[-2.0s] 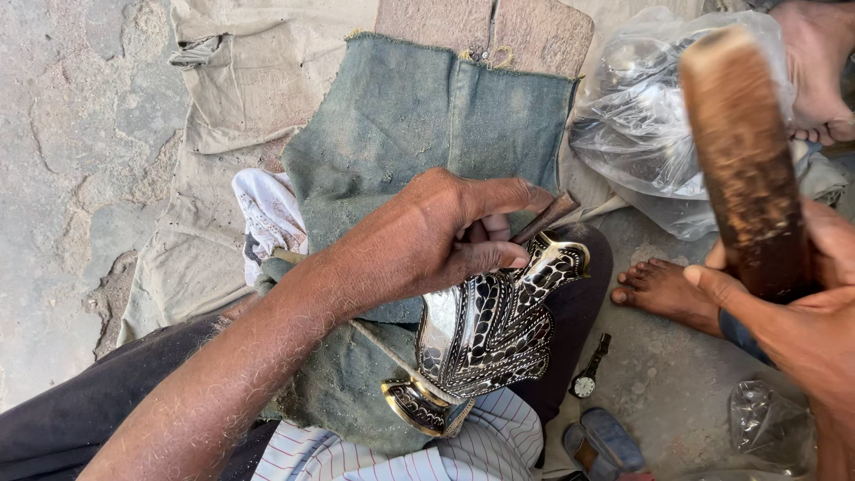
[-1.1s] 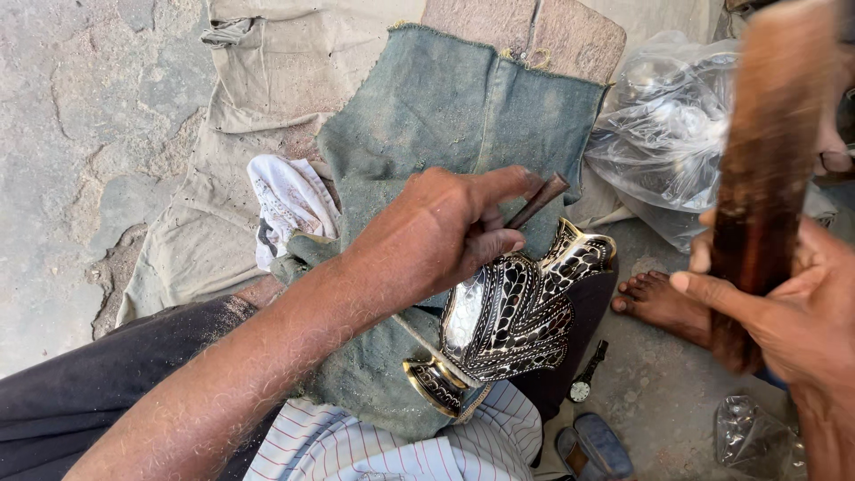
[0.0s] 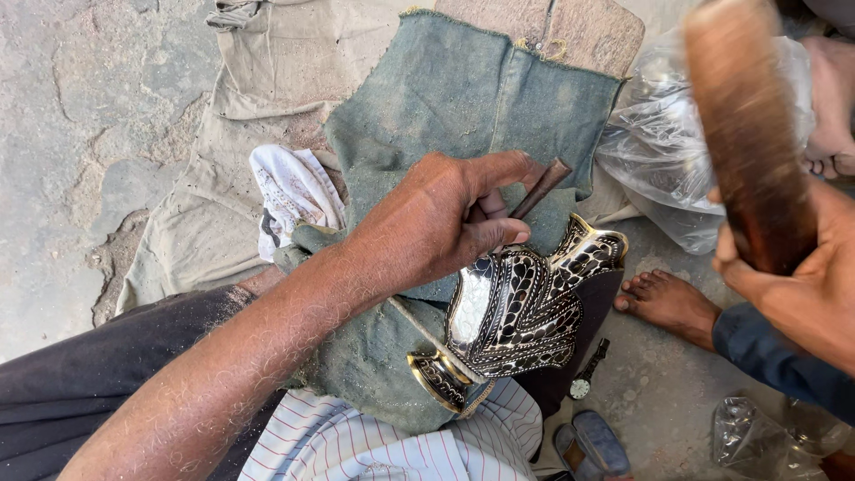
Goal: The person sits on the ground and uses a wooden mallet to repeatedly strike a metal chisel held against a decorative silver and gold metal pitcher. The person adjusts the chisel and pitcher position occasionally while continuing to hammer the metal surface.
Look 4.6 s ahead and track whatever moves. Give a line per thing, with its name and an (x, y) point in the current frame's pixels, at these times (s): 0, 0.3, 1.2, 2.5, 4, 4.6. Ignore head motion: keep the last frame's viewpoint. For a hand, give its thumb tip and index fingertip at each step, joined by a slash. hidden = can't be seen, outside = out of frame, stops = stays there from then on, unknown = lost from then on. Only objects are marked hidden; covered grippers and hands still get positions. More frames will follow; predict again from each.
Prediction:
wooden mallet: (752, 140) (745, 147) (729, 176) (769, 135) hidden (787, 310)
left hand: (526, 237)/(538, 171) (528, 239)/(538, 174) (523, 243)/(542, 175) (515, 243)/(531, 176) (544, 237)/(550, 150) (526, 239)/(539, 182)
right hand: (718, 264)/(717, 233) (725, 248)/(736, 201) (732, 260)/(737, 227) (725, 262)/(724, 226) unknown

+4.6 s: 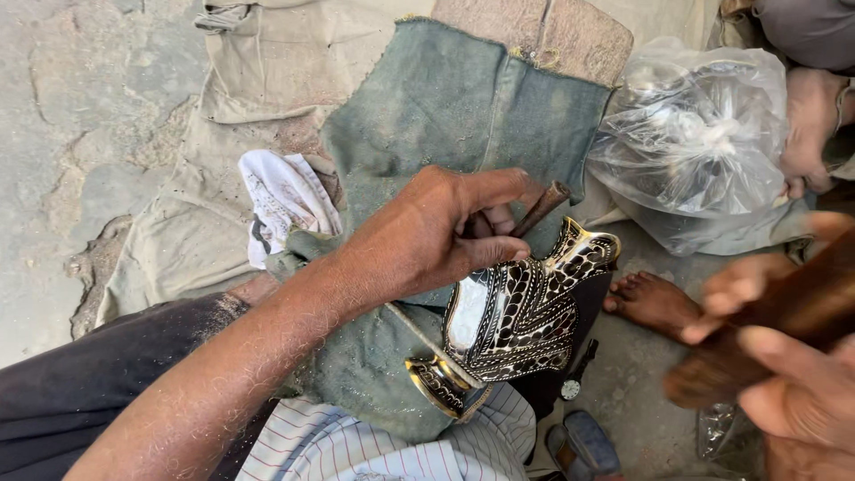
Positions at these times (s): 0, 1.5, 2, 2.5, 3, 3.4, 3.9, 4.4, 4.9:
wooden mallet: (775, 321) (727, 272) (711, 273) (807, 257) (773, 318) (772, 396) (716, 303) (828, 323) (712, 295)
metal chisel: (536, 214) (551, 238) (554, 243) (555, 255) (546, 260) (519, 242) (534, 281) (537, 281) (539, 276)
left hand: (530, 256)/(542, 200) (531, 275)/(564, 218) (532, 281)/(571, 225) (535, 285)/(577, 237) (532, 294)/(566, 242) (513, 288)/(531, 233) (512, 311)/(552, 263) (507, 312)/(548, 263) (510, 305)/(550, 259)
right hand: (726, 328)/(754, 271) (717, 334)/(744, 320) (710, 349)/(731, 320) (687, 347)/(714, 330) (683, 346)/(705, 328) (717, 402)/(750, 333) (725, 375)/(743, 330) (736, 354)/(753, 317) (741, 346)/(761, 311)

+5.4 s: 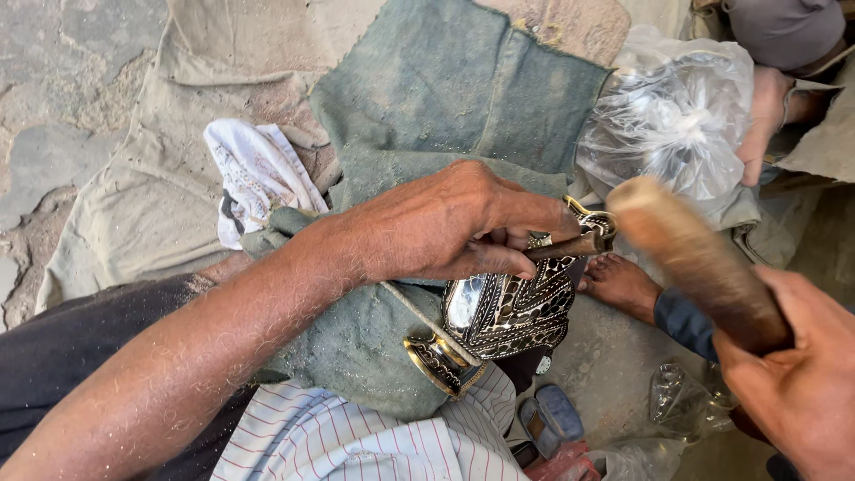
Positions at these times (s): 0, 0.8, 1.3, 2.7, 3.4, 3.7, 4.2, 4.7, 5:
wooden mallet: (704, 267) (707, 261) (790, 326) (778, 251) (799, 258) (794, 279) (784, 241) (711, 258) (811, 236)
metal chisel: (558, 249) (561, 243) (565, 242) (565, 242) (555, 233) (552, 218) (558, 224) stops
left hand: (535, 281)/(579, 232) (538, 270)/(588, 220) (532, 272)/(586, 220) (536, 267)/(590, 218) (542, 263)/(589, 216) (532, 253)/(560, 201) (535, 259)/(578, 197) stops
right hand: (724, 324)/(739, 291) (720, 314)/(744, 287) (721, 308)/(754, 283) (701, 309)/(726, 270) (701, 315)/(733, 299) (715, 333)/(754, 274) (696, 339)/(728, 298) (711, 344)/(745, 282) (706, 338)/(726, 296)

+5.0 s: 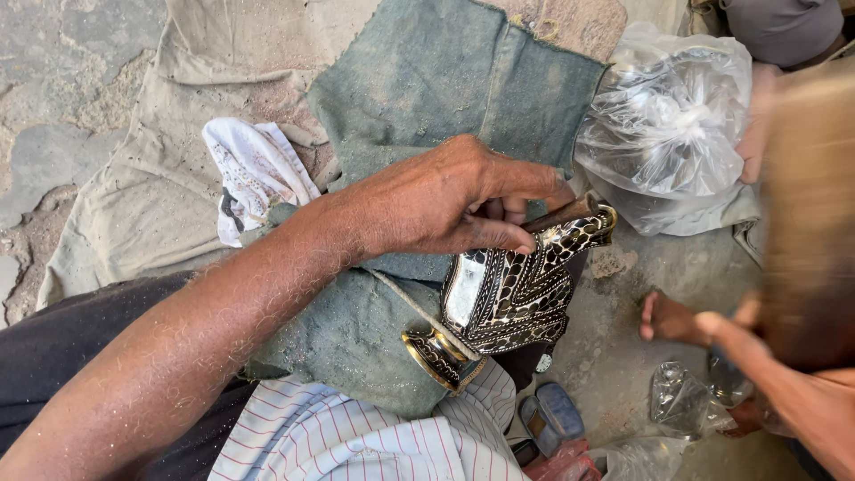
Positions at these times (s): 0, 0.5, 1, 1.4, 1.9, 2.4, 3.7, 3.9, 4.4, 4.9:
wooden mallet: (811, 227) (773, 236) (727, 249) (817, 323) (787, 346) (767, 223) (548, 322) (549, 322) (549, 331) (759, 268)
metal chisel: (557, 216) (555, 219) (556, 216) (564, 212) (572, 196) (558, 214) (423, 229) (431, 219) (492, 205) (524, 211)
engraved silver and gold pitcher: (509, 291) (509, 291) (509, 291) (509, 291) (509, 291) (509, 291) (509, 258) (508, 260) (506, 276) (511, 280)
left hand: (537, 252)/(578, 192) (538, 253)/(582, 201) (536, 250)/(585, 189) (536, 247)/(584, 187) (553, 240)/(598, 177) (539, 247)/(582, 187) (441, 269)/(436, 229) (449, 257)/(445, 214) (497, 246)/(503, 185) (524, 243)/(539, 184)
right hand: (707, 331)/(727, 289) (707, 326)/(749, 248) (714, 323)/(745, 262) (722, 319)/(749, 271) (733, 319)/(762, 288) (693, 329)/(723, 292) (524, 308)/(528, 303) (526, 310)/(528, 303) (533, 307)/(534, 298) (674, 291)/(702, 260)

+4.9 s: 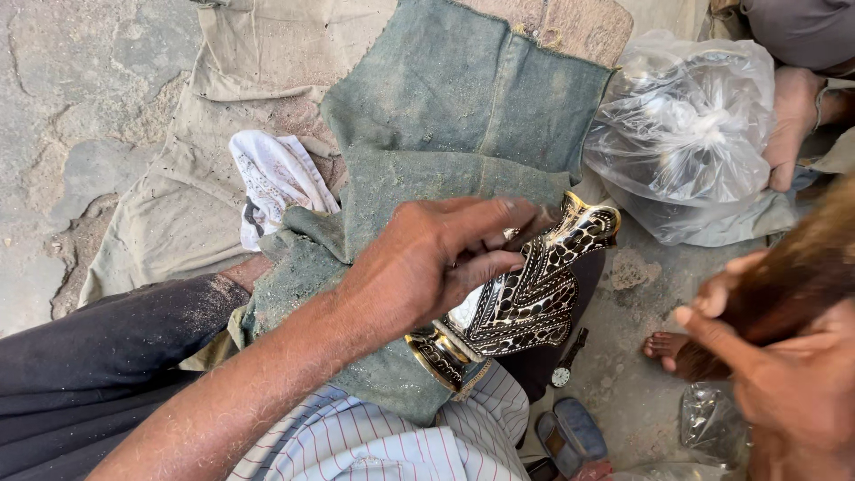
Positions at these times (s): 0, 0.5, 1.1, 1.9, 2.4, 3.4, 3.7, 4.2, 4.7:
wooden mallet: (782, 294) (741, 199) (783, 200) (791, 212) (740, 252) (792, 212) (695, 250) (737, 242) (778, 228)
metal chisel: (525, 232) (528, 230) (534, 235) (533, 243) stops
left hand: (525, 264)/(541, 206) (523, 264)/(536, 205) (522, 271)/(540, 217) (516, 276)/(538, 218) (517, 283)/(544, 224) (518, 281)/(545, 226) (515, 281)/(541, 223) (521, 281)/(550, 223) (519, 282)/(548, 226)
right hand: (690, 315)/(720, 284) (755, 293)/(752, 272) (775, 307)/(751, 262) (756, 305)/(768, 278) (748, 320)/(765, 305) (749, 305)/(759, 269) (756, 309)/(765, 278) (734, 312)/(742, 286) (729, 310)/(740, 287)

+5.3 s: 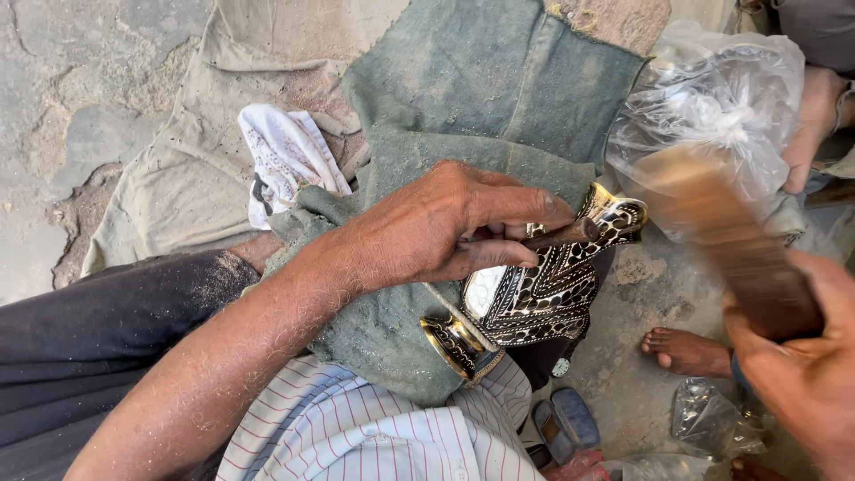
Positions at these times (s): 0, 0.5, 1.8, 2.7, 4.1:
wooden mallet: (732, 243) (724, 256) (811, 233) (828, 225) (790, 154)
metal chisel: (556, 237) (554, 236) (556, 235) (530, 201) (559, 204)
left hand: (538, 267)/(575, 214) (534, 269)/(570, 216) (538, 265)/(580, 216) (537, 240)/(537, 196) (551, 244)/(570, 183)
right hand: (737, 314)/(750, 266) (738, 310)/(759, 272) (736, 306)/(759, 272) (759, 282)/(770, 289) (750, 292)/(761, 291)

